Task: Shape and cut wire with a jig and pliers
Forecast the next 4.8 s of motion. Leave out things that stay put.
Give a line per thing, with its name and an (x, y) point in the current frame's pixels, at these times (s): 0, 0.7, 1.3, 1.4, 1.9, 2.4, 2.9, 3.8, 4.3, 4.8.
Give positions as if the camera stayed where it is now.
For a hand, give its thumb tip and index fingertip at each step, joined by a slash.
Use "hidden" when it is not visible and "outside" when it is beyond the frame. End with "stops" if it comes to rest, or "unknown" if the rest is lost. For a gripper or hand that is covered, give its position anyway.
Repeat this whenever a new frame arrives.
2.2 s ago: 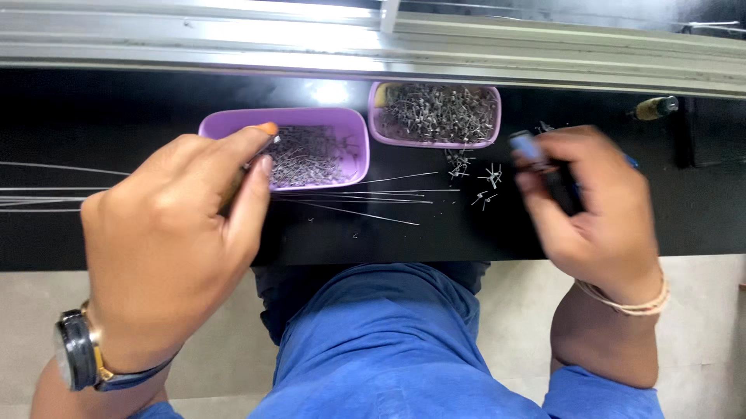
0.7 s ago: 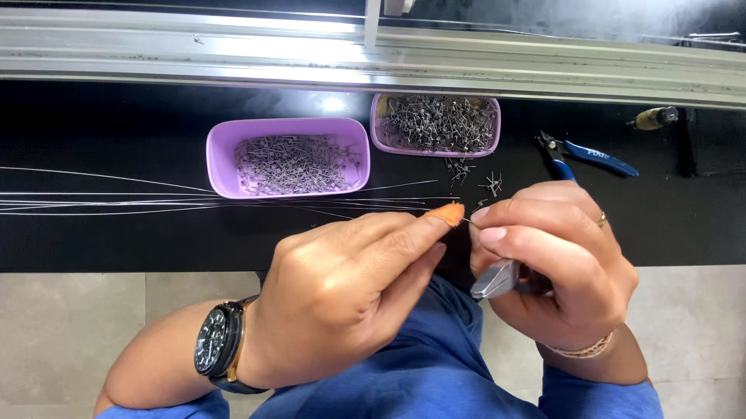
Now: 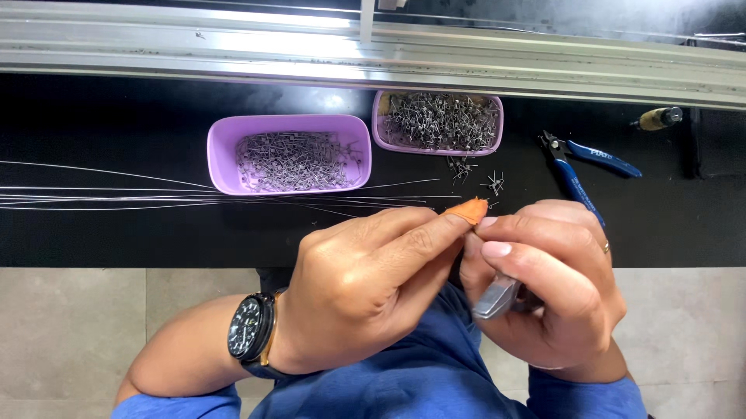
black-handled flat-nose pliers: (513, 294) (525, 243) (470, 252) (479, 261) (480, 265) (477, 266) (463, 266) (480, 304) (509, 291) (463, 317)
wooden-handled wire jig: hidden (368, 225) (358, 237) (357, 239) (354, 246) (361, 256) (367, 265) (347, 271) (314, 274) (293, 298)
small coiled wire piece: (474, 228) (435, 196) (435, 206) (434, 209) (437, 221) (426, 219) (424, 217) (436, 271) (374, 277) (357, 354)
left hand: (459, 243)/(475, 213) (417, 230)/(417, 203) (412, 248)/(411, 210) (408, 248)/(413, 214) (408, 260)/(415, 227) (405, 244)/(410, 211) (406, 255)/(406, 219) (417, 286)/(418, 268) (388, 290)/(368, 266) (348, 366)/(354, 330)
right hand: (474, 246)/(498, 253) (522, 282)/(488, 222) (467, 281)/(475, 210) (488, 295)/(464, 215) (487, 300)/(474, 225) (471, 301)/(480, 229) (458, 295)/(464, 228) (490, 335)/(456, 269) (516, 325)/(502, 275) (471, 337)/(423, 315)

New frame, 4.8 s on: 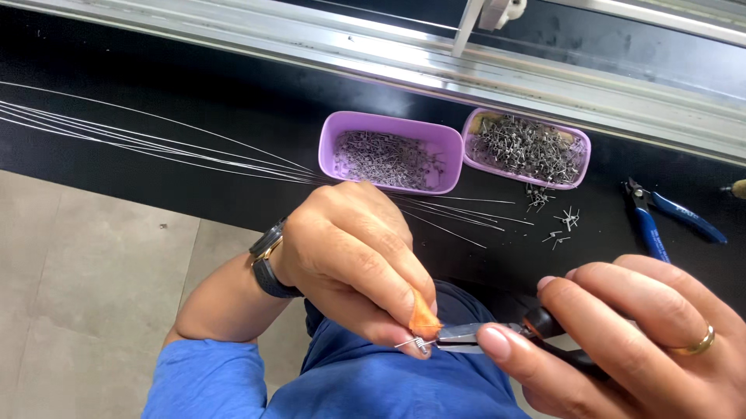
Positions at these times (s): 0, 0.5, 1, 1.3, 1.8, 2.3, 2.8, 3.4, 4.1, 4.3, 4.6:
black-handled flat-nose pliers: (525, 335) (511, 330) (604, 237) (573, 213) (547, 243) (661, 303) (623, 249) (639, 264) (608, 356) (627, 306) (553, 279)
wooden-handled wire jig: (374, 278) (352, 296) (334, 217) (328, 185) (390, 220) (472, 288) (480, 291) (491, 294) (486, 290) (456, 257) (431, 236)
small coiled wire piece: (418, 343) (395, 328) hidden hidden hidden hidden hidden hidden hidden hidden hidden
small coiled wire piece: hidden hidden hidden hidden hidden (566, 284) (569, 275) (565, 274) (554, 273) (521, 242) (502, 219)
left hand: (414, 350)/(425, 319) (403, 346)/(408, 309) (342, 151)/(353, 135) (353, 156)/(354, 152) (419, 210)/(417, 188) (520, 310)/(534, 264) (538, 293)/(552, 269) (536, 306)/(546, 266) (538, 299)/(551, 261) (508, 270)/(518, 229) (482, 250)/(492, 218)
right hand: (530, 356)/(484, 325) (523, 378)/(488, 316) (590, 236)/(587, 221) (574, 217)/(561, 200) (570, 234)/(539, 229) (575, 288)/(622, 286) (587, 276)/(590, 244) (576, 278)/(605, 251) (566, 294)/(599, 316) (609, 341)/(593, 278) (533, 309)/(575, 234)

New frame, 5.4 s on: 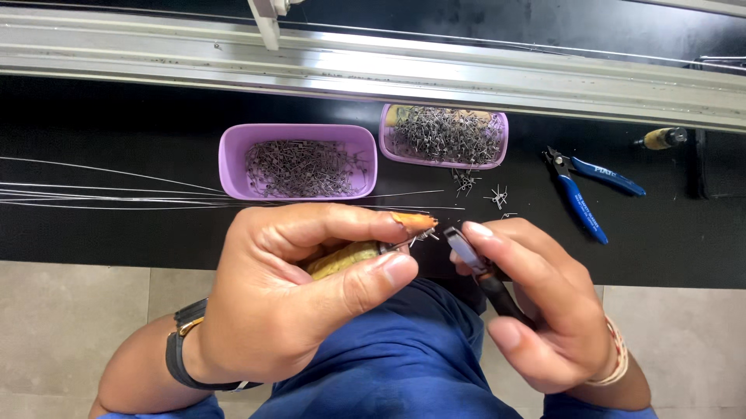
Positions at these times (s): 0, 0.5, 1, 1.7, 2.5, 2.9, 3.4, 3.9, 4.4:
black-handled flat-nose pliers: (488, 277) (489, 285) (474, 266) (485, 283) (489, 291) (496, 327) (453, 348) (482, 302) (457, 257)
wooden-handled wire jig: (352, 257) (357, 271) (355, 265) (352, 257) (356, 268) (339, 264) (317, 259) (295, 254) (324, 228)
small coiled wire piece: (427, 235) (429, 254) (420, 214) (426, 233) (426, 258) (340, 333) (344, 383) (368, 251) (402, 206)
left hand: (406, 269)/(411, 237) (413, 284)/(424, 250) (410, 262)/(406, 241) (402, 267)/(416, 237) (416, 290)/(409, 257) (356, 343)/(340, 312) (320, 398)/(340, 364) (373, 273)/(373, 210) (387, 235)/(393, 206)
right hand: (500, 326)/(477, 233) (497, 317)/(476, 247) (465, 303)/(475, 237) (492, 332)/(476, 241) (499, 342)/(474, 254) (500, 352)/(479, 324) (448, 313)/(406, 352) (484, 331)/(471, 266) (458, 295)/(446, 217)

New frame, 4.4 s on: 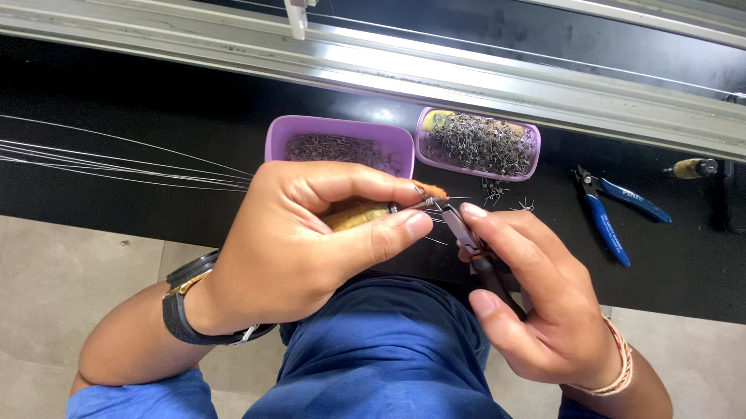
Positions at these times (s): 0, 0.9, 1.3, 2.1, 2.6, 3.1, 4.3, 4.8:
black-handled flat-nose pliers: (481, 258) (641, 229) (607, 325) (546, 307) (623, 243) (543, 251) (585, 278) (564, 248)
wooden-handled wire jig: (361, 215) (400, 234) hidden hidden hidden (333, 167) (428, 277) (411, 238)
blue-handled wire cutters: (610, 206) (616, 220) (600, 267) (560, 258) (633, 212) stops
small coiled wire piece: (435, 204) (467, 223) (494, 251) (478, 250) hidden hidden hidden hidden
small coiled wire piece: (530, 230) (530, 230) (530, 230) (530, 230) (530, 230) hidden (501, 270) (485, 222)
left hand: (422, 228)/(429, 201) (456, 235)/(461, 221) (483, 261)/(489, 246) (470, 255)/(476, 244) (330, 156)/(342, 140) (336, 166)/(341, 151) (480, 292)/(492, 228) (465, 256)/(474, 221)
right hand: (479, 296)/(474, 220) (610, 233)/(645, 217) (568, 308)/(598, 276) (547, 277)/(567, 277) (594, 242)/(624, 232) (558, 258)/(540, 240) (518, 271)/(561, 253) (557, 295)/(520, 216)

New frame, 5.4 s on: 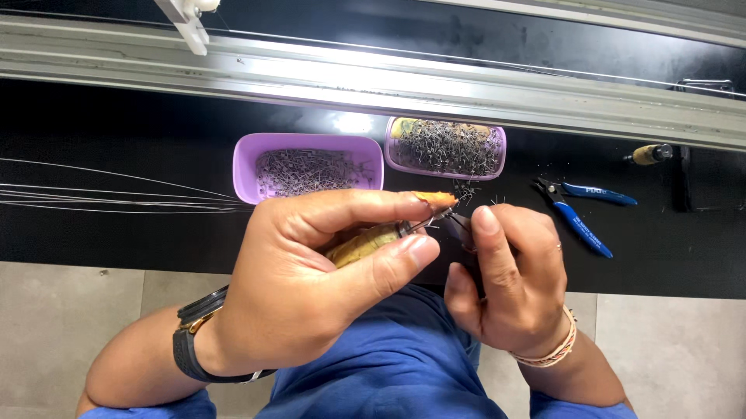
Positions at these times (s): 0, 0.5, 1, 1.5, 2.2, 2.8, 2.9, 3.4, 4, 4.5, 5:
black-handled flat-nose pliers: (470, 249) (488, 278) (490, 273) (468, 275) (484, 287) (485, 307) (490, 296) (483, 332) (463, 335) (459, 246) (486, 244)
wooden-handled wire jig: (368, 242) (358, 250) (368, 262) (387, 248) (364, 257) (361, 271) (360, 263) hidden hidden (326, 220) (323, 225)
small coiled wire piece: (444, 214) (437, 230) (444, 235) (437, 212) (442, 235) (444, 273) (431, 259) (349, 351) (362, 363) (387, 194) (384, 203)
left hand: (427, 252)/(435, 209) (416, 265)/(424, 230) (430, 272)/(432, 234) (412, 257)/(430, 241) (419, 268)/(429, 236) (429, 283)/(431, 267) (422, 293)/(416, 254) (349, 357)/(358, 328) (353, 376)/(357, 337) (382, 218)/(387, 194) (376, 220)/(381, 205)
right hand: (458, 270)/(485, 218) (495, 318)/(485, 233) (498, 333)/(489, 232) (454, 295)/(479, 238) (487, 321)/(480, 241) (498, 338)/(466, 271) (501, 353)/(475, 260) (486, 336)/(448, 328) (459, 314)/(418, 329) (465, 274)/(444, 203) (476, 285)/(479, 194)

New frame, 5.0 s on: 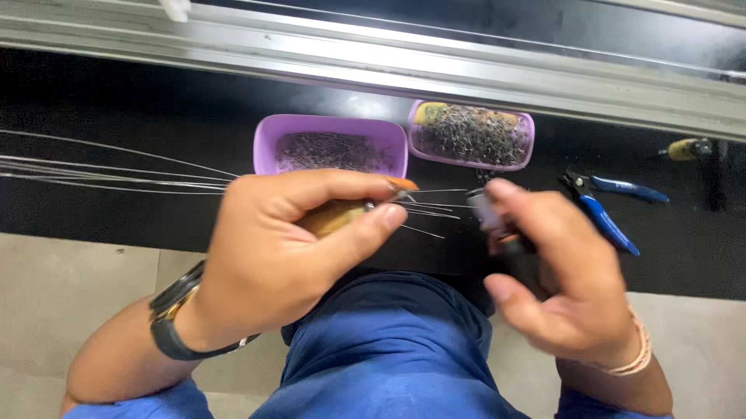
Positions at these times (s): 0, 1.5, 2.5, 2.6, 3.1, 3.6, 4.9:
black-handled flat-nose pliers: (507, 242) (664, 273) (550, 270) (525, 269) (510, 268) (525, 284) (496, 281)
wooden-handled wire jig: (340, 216) (454, 288) (411, 252) (403, 250) (394, 257) (390, 263) (421, 246)
small coiled wire piece: hidden (562, 250) (490, 227) (487, 224) (475, 230) (475, 241) (465, 219)
left hand: (395, 213)/(401, 198) (509, 301)/(526, 244) (464, 268)/(477, 226) (458, 265)/(471, 224) (451, 271)/(458, 230) (450, 277)/(456, 243) (446, 261)/(460, 248)
right hand: (494, 284)/(502, 190) (570, 263)/(630, 249) (553, 309)/(521, 216) (522, 303)/(535, 223) (504, 303)/(519, 231) (537, 336)/(515, 239) (494, 313)/(508, 248)

